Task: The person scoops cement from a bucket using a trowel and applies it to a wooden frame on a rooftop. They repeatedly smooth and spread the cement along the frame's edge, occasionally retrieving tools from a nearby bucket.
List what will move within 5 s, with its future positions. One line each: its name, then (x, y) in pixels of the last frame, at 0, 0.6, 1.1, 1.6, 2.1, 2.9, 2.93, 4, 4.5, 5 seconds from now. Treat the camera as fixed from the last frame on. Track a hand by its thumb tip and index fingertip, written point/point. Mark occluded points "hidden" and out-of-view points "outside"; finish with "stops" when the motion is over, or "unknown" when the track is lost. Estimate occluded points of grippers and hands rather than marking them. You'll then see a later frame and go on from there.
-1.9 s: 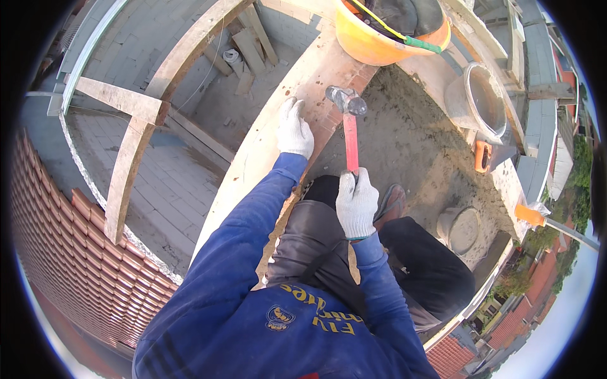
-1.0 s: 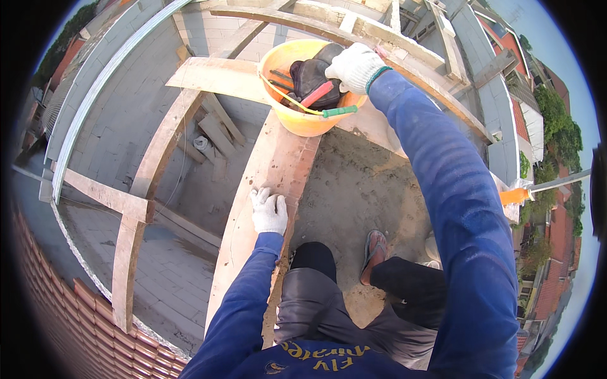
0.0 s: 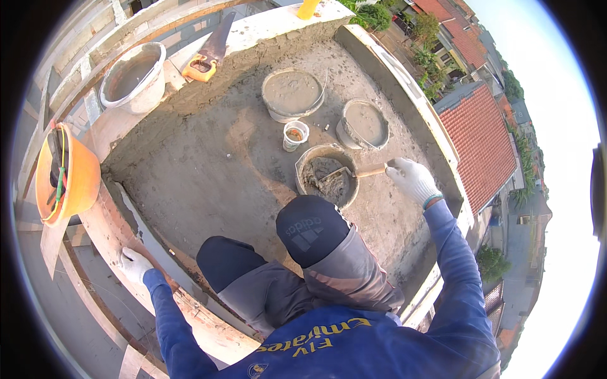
trowel with wooden handle: (343, 173) (334, 177) (332, 170) (353, 200) (356, 175) (341, 185) (338, 183) (151, 167) (147, 192) (129, 194)
cement-coated bucket of thick mortar: (326, 177) (326, 177) (323, 180) (339, 186) (338, 184) (321, 183) stops
left hand: (124, 247)/(121, 250) (231, 182)/(220, 176) (297, 167)/(293, 169) (322, 177)/(316, 173) (319, 176)/(313, 172) (282, 180)/(275, 186) (278, 185)/(269, 190) (127, 246)/(120, 243) (127, 251)/(120, 247) (126, 252)/(120, 248)
right hand: (390, 171)/(393, 164) (356, 185)/(359, 176) (347, 178)/(350, 173) (359, 205)/(364, 205) (377, 194)/(382, 190) (358, 200)/(358, 205) (357, 198)/(357, 204) (152, 195)/(159, 187) (152, 205)/(156, 211) (135, 208)/(140, 217)

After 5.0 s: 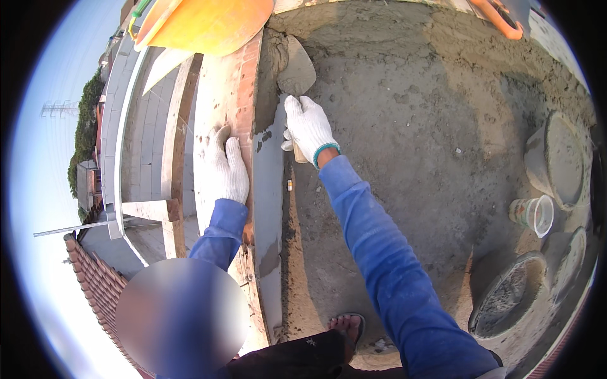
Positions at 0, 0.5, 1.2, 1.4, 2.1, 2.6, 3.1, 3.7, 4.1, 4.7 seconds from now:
trowel with wooden handle: (297, 78) (290, 115) (307, 68) (304, 91) (319, 56) (289, 87) (401, 89) (538, 291) (501, 310) (482, 329)
cement-coated bucket of thick mortar: (507, 294) (507, 294) (507, 294) (507, 294) (507, 294) (507, 294) (507, 294) (507, 294) (505, 297) (507, 320)
left hand: (230, 141)/(227, 130) (228, 142)/(226, 130) (231, 141)/(229, 129) (224, 144)/(221, 132) (231, 141)/(229, 129) (227, 143)/(223, 132) (235, 138)/(230, 128) (493, 240)/(480, 217) (503, 262)/(495, 250) (509, 304)/(513, 287)
right hand: (290, 100)/(288, 114) (298, 147)/(288, 156) (285, 111)/(293, 111) (310, 114)/(301, 127) (321, 99)/(334, 98) (299, 120)/(304, 128) (436, 137)/(430, 144) (529, 329)/(535, 326) (500, 340)/(505, 337) (473, 352)/(476, 347)

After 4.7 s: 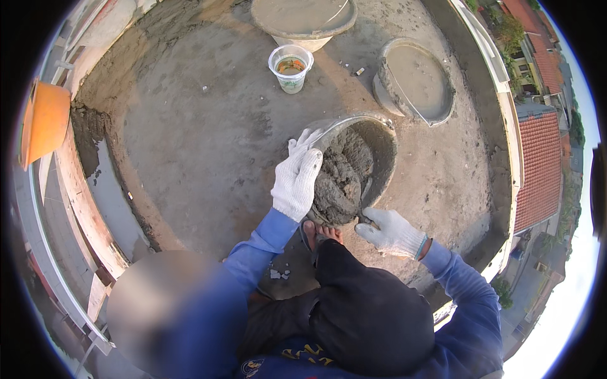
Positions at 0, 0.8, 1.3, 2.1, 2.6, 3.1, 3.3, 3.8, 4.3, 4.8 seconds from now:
trowel with wooden handle: (349, 201) (353, 196) (336, 170) (154, 95) (116, 156) (213, 46) (366, 107) (350, 174) (345, 208) (390, 167)
cement-coated bucket of thick mortar: (347, 171) (346, 166) (322, 154) (322, 154) (322, 154) (322, 154) (322, 154) (325, 158) (349, 176) (352, 178)
left hand: (315, 154)/(319, 137) (323, 151)/(321, 134) (250, 143)/(240, 142) (93, 201)/(87, 193) (94, 200)/(88, 191) (92, 190)/(87, 184) (107, 173)/(99, 166) (270, 133)/(275, 130) (316, 154)/(319, 137) (323, 156)/(328, 140)
right hand: (359, 228)/(366, 222) (366, 223)/(369, 237) (368, 204)/(367, 218) (143, 127)/(150, 128) (113, 197)/(124, 185) (256, 84)/(274, 67) (409, 151)/(422, 142) (384, 203)/(394, 198) (356, 233)/(363, 234) (402, 208)/(411, 204)

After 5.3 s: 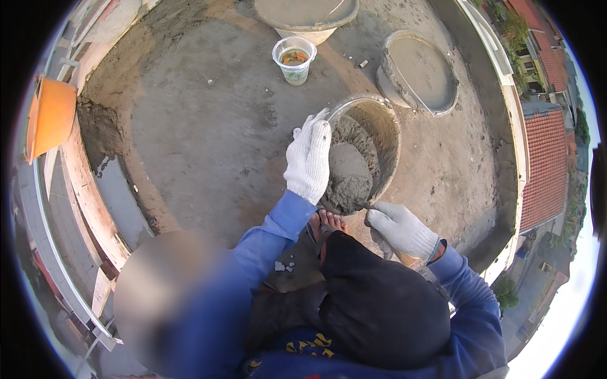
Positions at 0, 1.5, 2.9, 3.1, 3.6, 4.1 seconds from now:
trowel with wooden handle: (355, 189) (165, 127) (337, 160) (383, 127) (352, 195) (334, 146)
cement-coated bucket of thick mortar: (355, 154) (274, 156) (322, 144) (346, 153) (356, 163) (326, 142)
left hand: (320, 126)/(323, 117) (105, 203)/(96, 193) (272, 119)/(268, 116) (310, 134)/(308, 125) (327, 144)/(327, 124) (250, 128)/(243, 126)
right hand: (370, 214)/(372, 229) (143, 162)/(157, 156) (374, 178)/(381, 172) (413, 167)/(422, 164) (359, 223)/(366, 229) (357, 184)/(356, 199)

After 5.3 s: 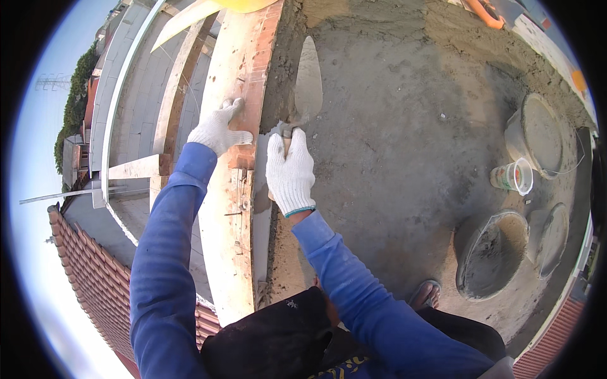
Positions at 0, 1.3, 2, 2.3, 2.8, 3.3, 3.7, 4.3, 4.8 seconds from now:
trowel with wooden handle: (306, 95) (266, 51) (509, 272) (495, 264) (497, 272) stops
clear plastic cup: (512, 176) (512, 176) (512, 176) (512, 176) (519, 172) (559, 265) (541, 289) (535, 288) (549, 307)
left hand: (246, 142)/(239, 99) (252, 134)/(244, 94) (290, 104)/(286, 80) (474, 206)/(455, 184) (479, 203)/(469, 197) (477, 204)/(471, 200) (482, 203)/(476, 199) (483, 205)/(478, 201) (491, 208)/(486, 208)
right hand: (279, 138)/(289, 137) (274, 116)/(292, 105) (510, 305)/(515, 304) (501, 281)/(507, 280) (520, 186)/(520, 183) (554, 281)/(561, 270) (536, 303)/(543, 295) (532, 298)/(536, 289) (544, 318)/(550, 316)

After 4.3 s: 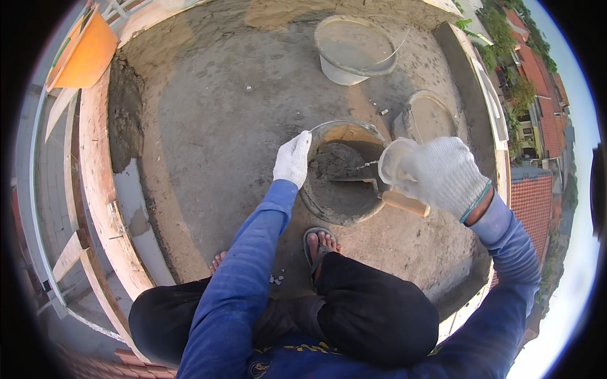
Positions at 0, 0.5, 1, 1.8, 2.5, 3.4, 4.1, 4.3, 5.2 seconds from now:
trowel with wooden handle: (365, 182) (365, 182) (365, 182) (368, 192) (394, 201) (399, 205) (350, 198) (371, 176) (349, 194)
cement-coated bucket of thick mortar: (345, 171) (347, 170) (346, 167) (358, 175) (371, 189) (373, 195) (365, 186) (364, 176) (360, 171)
clear plastic cup: (400, 166) (445, 173) (447, 205) (443, 204) stops
left hand: (304, 134)/(308, 135) (313, 132)/(318, 136) (314, 130)/(319, 134) (344, 131)/(347, 134) (373, 155)/(374, 151) (379, 177)/(380, 165) (339, 152)/(340, 144) (329, 142)/(328, 139) (346, 132)/(344, 129)
right hand: (411, 178)/(411, 169) (454, 189)/(463, 183) (443, 205)/(448, 198) (404, 216)/(412, 208) (399, 231)/(406, 223) (404, 223)/(414, 226) (358, 222)/(345, 227) (389, 204)/(371, 206) (351, 224)/(355, 211)

